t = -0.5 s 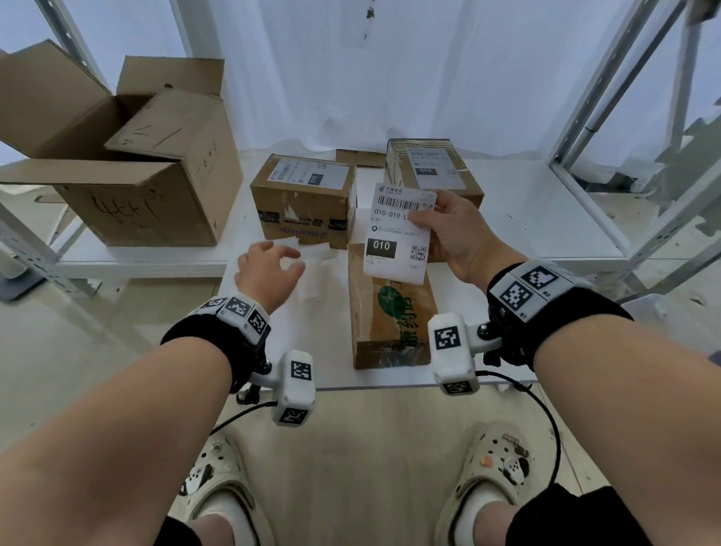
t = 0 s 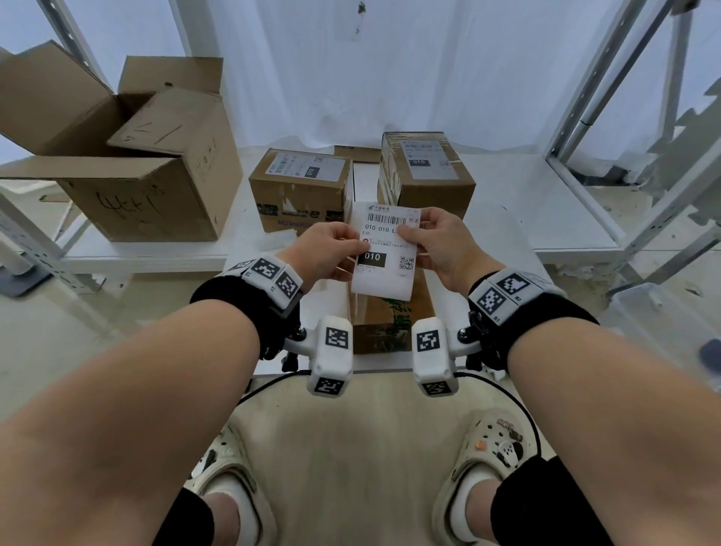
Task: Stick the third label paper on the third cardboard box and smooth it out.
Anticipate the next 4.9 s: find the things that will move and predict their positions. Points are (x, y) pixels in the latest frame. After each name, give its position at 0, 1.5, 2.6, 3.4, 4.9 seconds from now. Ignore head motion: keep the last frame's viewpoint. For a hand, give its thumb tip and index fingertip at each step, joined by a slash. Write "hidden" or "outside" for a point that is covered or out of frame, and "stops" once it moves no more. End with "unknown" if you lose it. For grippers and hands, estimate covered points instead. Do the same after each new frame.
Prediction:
white shipping label marked 010: (386, 251) (388, 272) (389, 276) (385, 279) (383, 283)
left hand: (369, 244)/(366, 246) (382, 267)/(365, 270) (392, 276)/(379, 251) (379, 269)/(371, 250) (376, 245)/(363, 239)
right hand: (398, 226)/(401, 220) (390, 263)/(407, 248) (386, 270)/(404, 230) (381, 262)/(395, 232) (374, 246)/(393, 234)

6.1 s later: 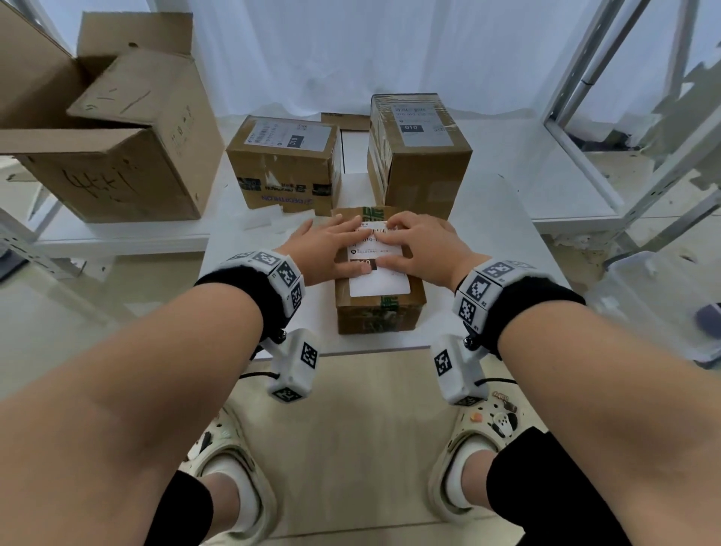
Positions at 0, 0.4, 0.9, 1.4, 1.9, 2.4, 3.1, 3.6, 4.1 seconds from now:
left hand: (370, 263)/(371, 226) (369, 291)/(369, 227) (393, 271)/(371, 224) (387, 269)/(371, 227) (379, 301)/(360, 226) (387, 283)/(366, 222) (341, 244)/(338, 225) (340, 242)/(337, 225) (367, 292)/(349, 227)
right hand: (376, 256)/(372, 232) (377, 283)/(376, 232) (385, 248)/(379, 235) (380, 280)/(378, 232) (376, 275)/(383, 227) (372, 252)/(371, 222) (348, 262)/(352, 226) (362, 276)/(351, 262) (369, 270)/(372, 230)

